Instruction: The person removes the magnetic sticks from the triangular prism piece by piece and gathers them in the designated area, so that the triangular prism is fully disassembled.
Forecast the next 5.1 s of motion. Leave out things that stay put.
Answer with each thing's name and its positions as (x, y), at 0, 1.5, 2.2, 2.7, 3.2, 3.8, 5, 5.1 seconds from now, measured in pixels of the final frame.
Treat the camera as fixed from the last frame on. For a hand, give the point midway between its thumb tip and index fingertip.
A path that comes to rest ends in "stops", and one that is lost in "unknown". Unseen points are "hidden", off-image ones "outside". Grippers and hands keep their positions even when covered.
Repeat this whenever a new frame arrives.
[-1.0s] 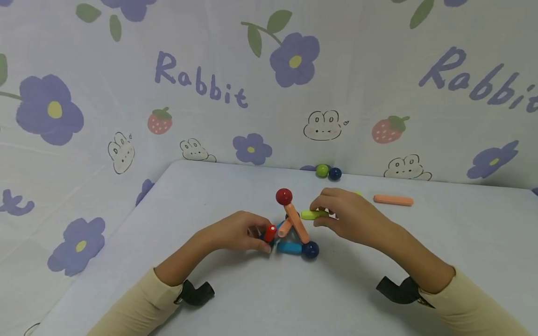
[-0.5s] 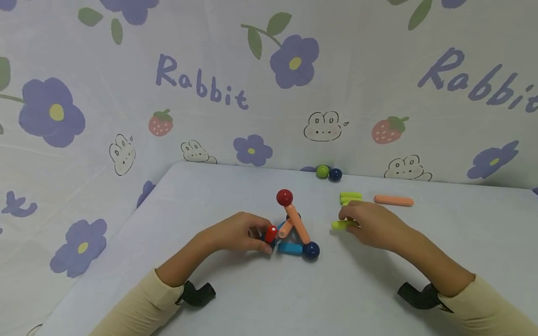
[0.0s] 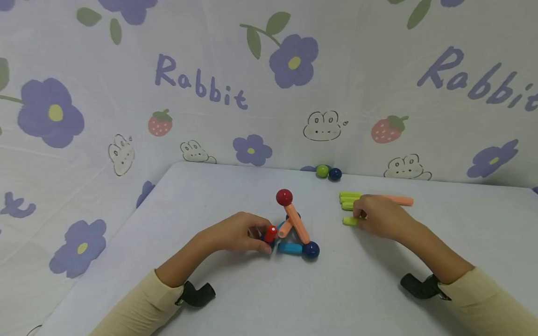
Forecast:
red magnetic ball: (284, 197) (284, 197) (284, 197) (282, 200) (289, 189) (298, 175) (311, 164) (311, 164)
right hand: (353, 218) (344, 199) (306, 191) (282, 200) (284, 195) (288, 181) (310, 165) (309, 167)

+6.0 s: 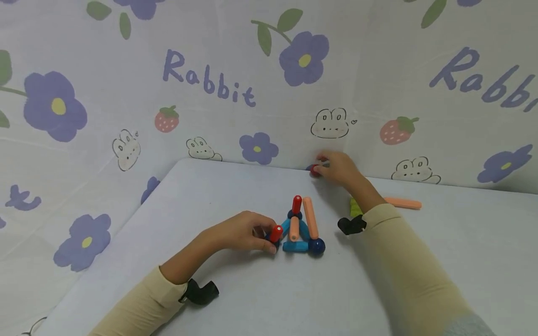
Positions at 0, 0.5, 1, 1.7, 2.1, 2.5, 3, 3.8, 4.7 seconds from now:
long orange magnetic stick: (311, 217) (316, 220) (349, 235) (347, 258) (370, 257) (394, 251) (408, 222) (403, 210) (405, 211)
right hand: (316, 166) (307, 198) (338, 231) (346, 253) (366, 249) (389, 246) (401, 220) (399, 206) (310, 220)

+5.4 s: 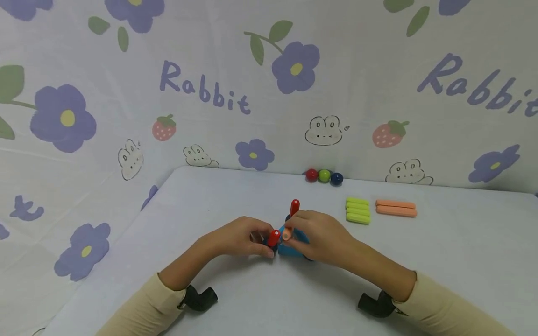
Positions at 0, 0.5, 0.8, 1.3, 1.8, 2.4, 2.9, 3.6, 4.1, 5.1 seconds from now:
long orange magnetic stick: (288, 232) (296, 215) (304, 206) (322, 217) (345, 232) (383, 239) (394, 228) (395, 216) (395, 214) (400, 215)
right hand: (289, 231) (294, 214) (300, 205) (313, 215) (333, 229) (367, 234) (385, 223) (388, 212) (389, 211) (297, 201)

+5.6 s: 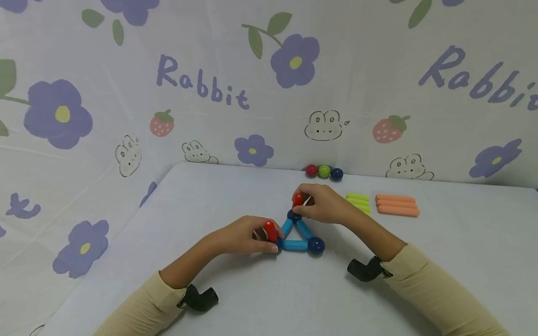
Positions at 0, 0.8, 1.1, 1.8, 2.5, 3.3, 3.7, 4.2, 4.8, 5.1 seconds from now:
short red magnetic stick: (298, 202) (300, 205) (302, 209) (299, 203) (332, 218) (359, 224) (357, 221) (359, 220) (356, 218) (354, 218)
short light blue magnetic stick: (303, 230) (304, 230) (310, 240) (302, 228) stops
large dark blue magnetic ball: (316, 245) (317, 247) (316, 261) (316, 242) stops
small dark blue magnetic ball: (294, 215) (295, 216) (305, 225) (290, 216) stops
right hand: (297, 204) (300, 208) (301, 211) (299, 202) (331, 217) (357, 219) (355, 218) (358, 215) (354, 214) (346, 213)

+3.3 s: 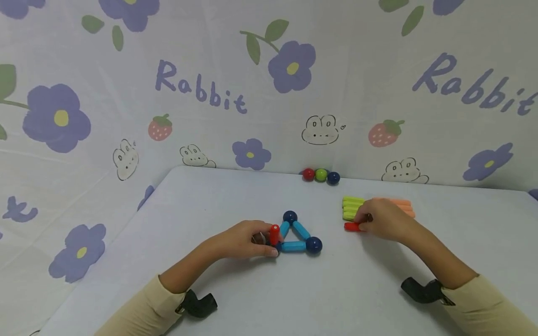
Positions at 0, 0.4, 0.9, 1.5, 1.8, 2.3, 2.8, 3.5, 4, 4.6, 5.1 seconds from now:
short red magnetic stick: (274, 235) (275, 235) (275, 235) (275, 235) (275, 234) (274, 234) (272, 241) (309, 226) (345, 232) (353, 228) (354, 227)
right hand: (354, 222) (352, 220) (355, 218) (351, 217) (342, 216) (282, 230) (275, 241) (310, 224) (343, 228) (355, 224) (356, 223)

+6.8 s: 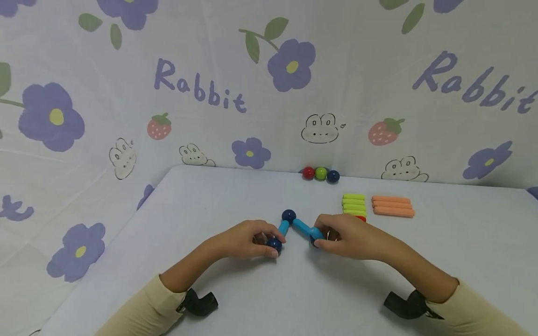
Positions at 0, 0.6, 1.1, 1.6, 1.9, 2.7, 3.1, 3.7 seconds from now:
short light blue magnetic stick: (318, 236) (340, 233) (355, 233) (355, 233) (355, 233) hidden hidden hidden
large dark blue magnetic ball: (316, 241) (318, 240) (318, 240) (318, 240) (318, 240) (330, 246) (341, 252) (334, 255)
right hand: (316, 236) (339, 231) (353, 230) (355, 231) (353, 228) (315, 245) (327, 247) (331, 249)

